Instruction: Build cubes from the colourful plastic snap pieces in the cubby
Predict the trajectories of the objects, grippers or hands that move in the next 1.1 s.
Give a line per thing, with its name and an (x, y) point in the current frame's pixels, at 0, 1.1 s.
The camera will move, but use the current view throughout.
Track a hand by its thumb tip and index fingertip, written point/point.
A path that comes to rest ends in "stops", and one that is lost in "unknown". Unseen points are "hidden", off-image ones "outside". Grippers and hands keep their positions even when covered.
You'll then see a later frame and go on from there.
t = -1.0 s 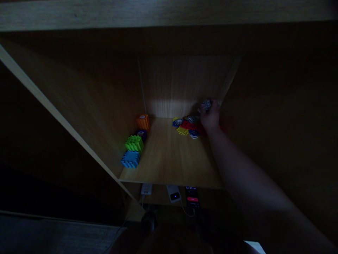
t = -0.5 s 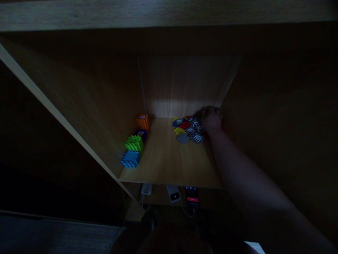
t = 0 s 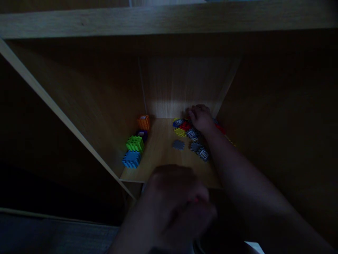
grey square snap piece: (178, 144) (181, 152)
left hand: (203, 186)/(203, 183) (186, 159)/(181, 153)
right hand: (189, 112)/(189, 111) (205, 138)/(210, 133)

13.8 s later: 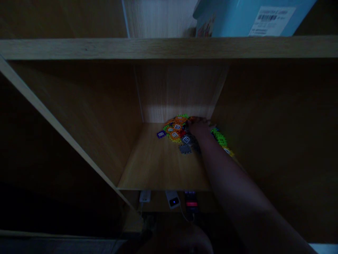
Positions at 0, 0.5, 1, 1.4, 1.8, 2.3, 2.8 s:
grey square snap piece: (185, 149) (185, 149) (185, 149) (185, 149) (185, 149) (185, 149) (182, 156)
grey square snap piece: hidden hidden hidden (200, 147) (198, 148) (195, 150) (192, 152)
right hand: (189, 120)/(197, 119) (190, 118)/(197, 116) (209, 137)/(208, 138) (209, 153)/(206, 150) (196, 159)/(193, 154) (201, 155)/(201, 154) (194, 158)/(196, 159)

